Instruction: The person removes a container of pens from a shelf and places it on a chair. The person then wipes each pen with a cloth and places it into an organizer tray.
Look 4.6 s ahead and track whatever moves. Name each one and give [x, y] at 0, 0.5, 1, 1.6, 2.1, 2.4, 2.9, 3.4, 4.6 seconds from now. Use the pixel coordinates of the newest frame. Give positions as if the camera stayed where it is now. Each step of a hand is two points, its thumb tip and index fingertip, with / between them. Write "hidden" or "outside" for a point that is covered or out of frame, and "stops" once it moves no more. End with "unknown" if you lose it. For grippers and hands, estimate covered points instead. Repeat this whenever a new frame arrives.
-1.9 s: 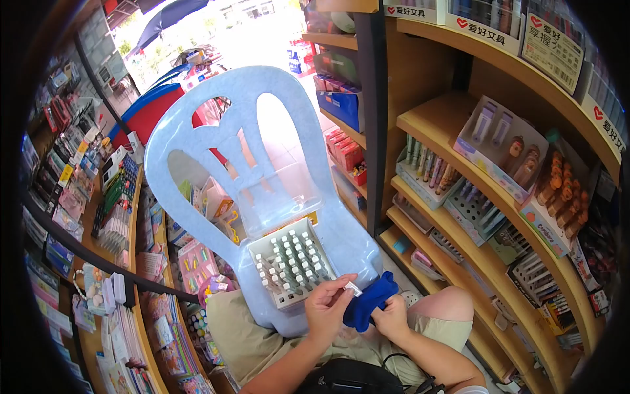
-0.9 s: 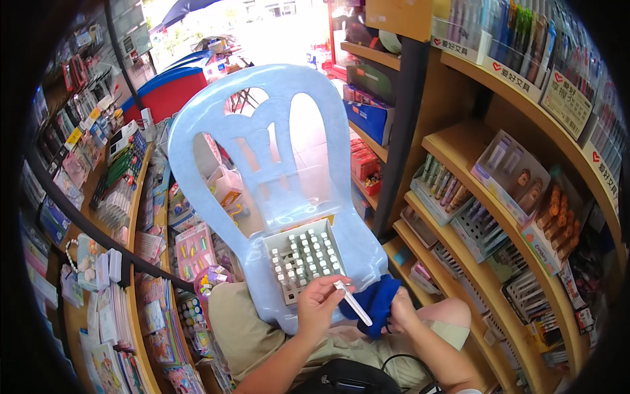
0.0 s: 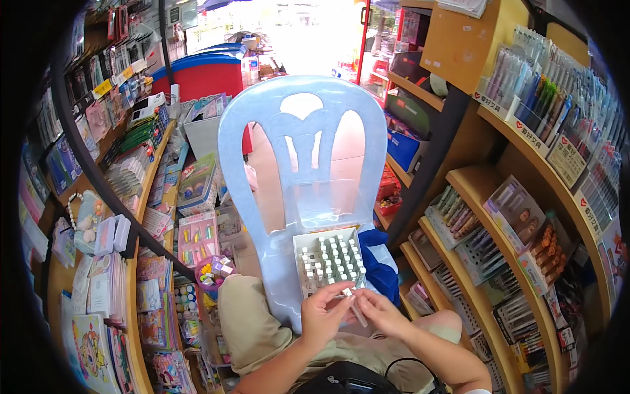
pale pink-white pen: [356, 308] [352, 318] [351, 326] [353, 329] [353, 324] [353, 324] [352, 326] [352, 326] [347, 321]
left hand: [350, 298]/[349, 284] [341, 304]/[350, 297] [340, 315]/[342, 310] [346, 325]/[347, 315] [344, 315]/[345, 302] [343, 314]/[345, 301] [341, 311]/[343, 299] [339, 310]/[341, 300] [334, 308]/[331, 294]
right hand: [359, 296]/[349, 296] [356, 304]/[342, 322] [353, 313]/[342, 332] [356, 315]/[344, 335] [356, 301]/[346, 330] [354, 302]/[347, 328] [352, 305]/[345, 326] [352, 307]/[342, 326] [351, 314]/[340, 321]

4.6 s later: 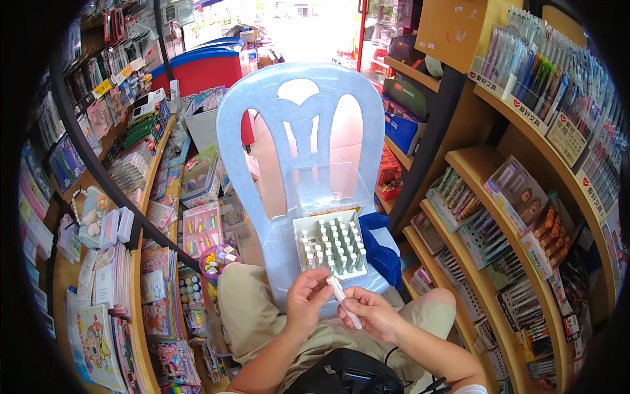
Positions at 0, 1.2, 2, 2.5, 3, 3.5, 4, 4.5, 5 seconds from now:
blue cloth: [380, 250] [380, 250] [380, 250] [380, 250] [380, 250] [375, 242] [382, 248] [390, 291] [398, 291]
pale pink-white pen: [345, 302] [350, 301] [351, 306] [350, 306] [350, 305] [339, 298] [344, 295] [371, 287] [395, 278]
left hand: [332, 288]/[329, 274] [336, 285]/[340, 278] [338, 291]/[339, 284] [342, 295]/[339, 281] [341, 295]/[338, 279] [336, 289]/[331, 270] [351, 290]/[345, 271] [381, 292]/[382, 280] [400, 270]/[399, 251]
right hand: [350, 295]/[338, 302] [360, 291]/[341, 308] [349, 287]/[350, 317] [351, 289]/[350, 315] [350, 290]/[344, 312] [376, 267]/[373, 263] [393, 256]/[391, 255] [387, 272]/[382, 269] [396, 280]/[391, 272]

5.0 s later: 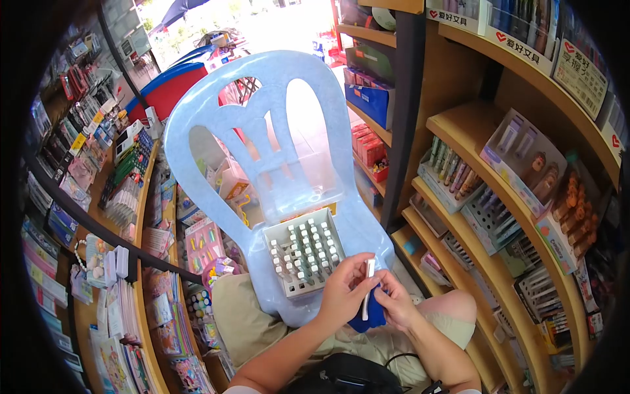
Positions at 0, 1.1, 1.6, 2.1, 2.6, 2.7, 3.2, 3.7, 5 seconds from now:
blue cloth: [368, 309] [402, 273] [381, 283] [369, 289] [382, 315] [384, 319] [402, 297] [397, 293] [406, 283]
pale pink-white pen: [367, 291] [312, 197] hidden hidden hidden hidden hidden hidden hidden
pale green pen with white cap: hidden hidden hidden [342, 297] [360, 282] [349, 276] [383, 302] [370, 296] [297, 201]
left hand: [374, 281]/[371, 258] [308, 199]/[310, 193] [303, 285]/[296, 274] [338, 295]/[332, 284] [353, 270]/[356, 267] [341, 261]/[346, 258] [385, 306]/[386, 296] [378, 298]/[378, 284] [293, 204]/[288, 199]
right hand: [372, 292]/[367, 281] [387, 287]/[385, 270] [369, 298]/[363, 281] [355, 296]/[352, 284] [371, 304]/[367, 293] [373, 305]/[367, 295] [377, 299]/[381, 290] [379, 288]/[382, 282] [418, 256]/[403, 261]

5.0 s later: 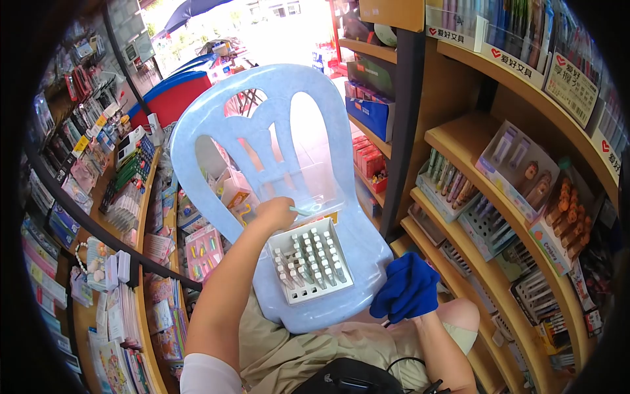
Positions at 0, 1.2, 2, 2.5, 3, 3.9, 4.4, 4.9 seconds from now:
blue cloth: [407, 288] [391, 292] [385, 313] [409, 293] [406, 298] [400, 299] stops
pale green pen with white cap: hidden [338, 285] [365, 273] [389, 299] [390, 291] [311, 212] hidden hidden
left hand: [296, 214]/[291, 209] [332, 275]/[326, 267] [370, 276]/[371, 269] [389, 305]/[388, 293] [388, 300]/[388, 291] [304, 218]/[305, 214] [333, 261]/[328, 254] [328, 264]/[322, 252]
right hand: [417, 262]/[403, 267] [378, 283]/[372, 283] [368, 298]/[365, 301] [396, 283]/[398, 284] [391, 280]/[387, 279] [390, 284]/[379, 286] [396, 286]/[387, 284] [391, 282]/[383, 288]

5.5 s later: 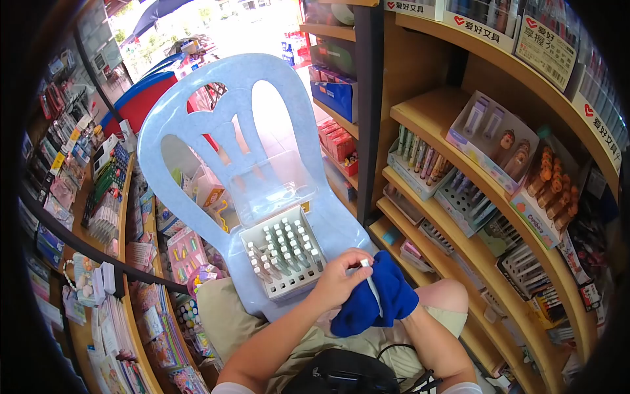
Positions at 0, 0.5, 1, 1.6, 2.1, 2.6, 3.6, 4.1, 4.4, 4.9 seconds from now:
blue cloth: [378, 296] [374, 293] [393, 280] [386, 280] [385, 278] [383, 278] [372, 292] stops
pale green pen with white cap: [373, 287] [345, 250] [371, 280] [291, 188] hidden hidden hidden hidden hidden hidden
left hand: [367, 268]/[370, 260] [353, 252]/[355, 249] [372, 283]/[376, 263] [288, 202]/[292, 188] [294, 212]/[293, 207] [313, 247]/[310, 235] [352, 239]/[345, 236] [350, 249]/[340, 227] [350, 253]/[342, 234] [338, 256]/[335, 237]
right hand: [358, 285]/[362, 276] [355, 279]/[355, 285] [369, 285]/[381, 281] [379, 262]/[372, 271] [387, 254]/[375, 268] [380, 256]/[369, 270] [356, 276]/[352, 268] [354, 282]/[350, 288] stops

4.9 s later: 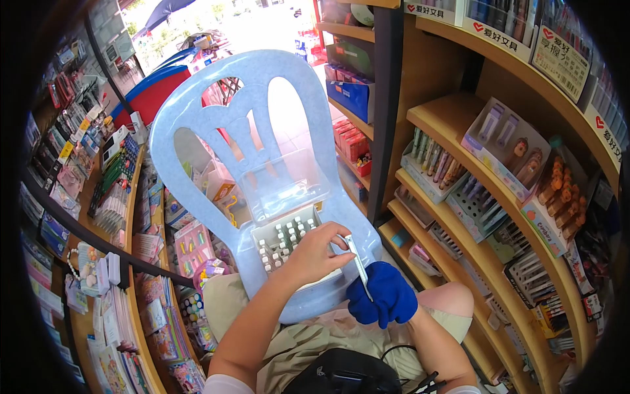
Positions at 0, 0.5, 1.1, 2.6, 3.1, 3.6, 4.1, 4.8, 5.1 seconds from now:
blue cloth: [382, 295] [382, 296] [380, 298] [379, 298] [379, 298] [378, 298] [380, 296] [395, 283] [385, 290]
pale green pen with white cap: [359, 266] [360, 266] [360, 268] [353, 278] [354, 276] [353, 276] [355, 273] [369, 285] [371, 250]
left hand: [350, 256]/[349, 237] [359, 254]/[354, 237] [359, 251]/[367, 244] [346, 251]/[354, 252] [349, 254]/[357, 251] [349, 254]/[358, 254] [347, 253]/[358, 252] [374, 278]/[378, 269] [371, 253]/[373, 244]
right hand: [368, 286]/[362, 290] [367, 289]/[361, 286] [364, 302]/[369, 299] [359, 304]/[363, 298] [361, 306]/[359, 294] [364, 312]/[362, 303] [359, 295]/[366, 286] [378, 271]/[381, 268] [361, 285]/[366, 279]

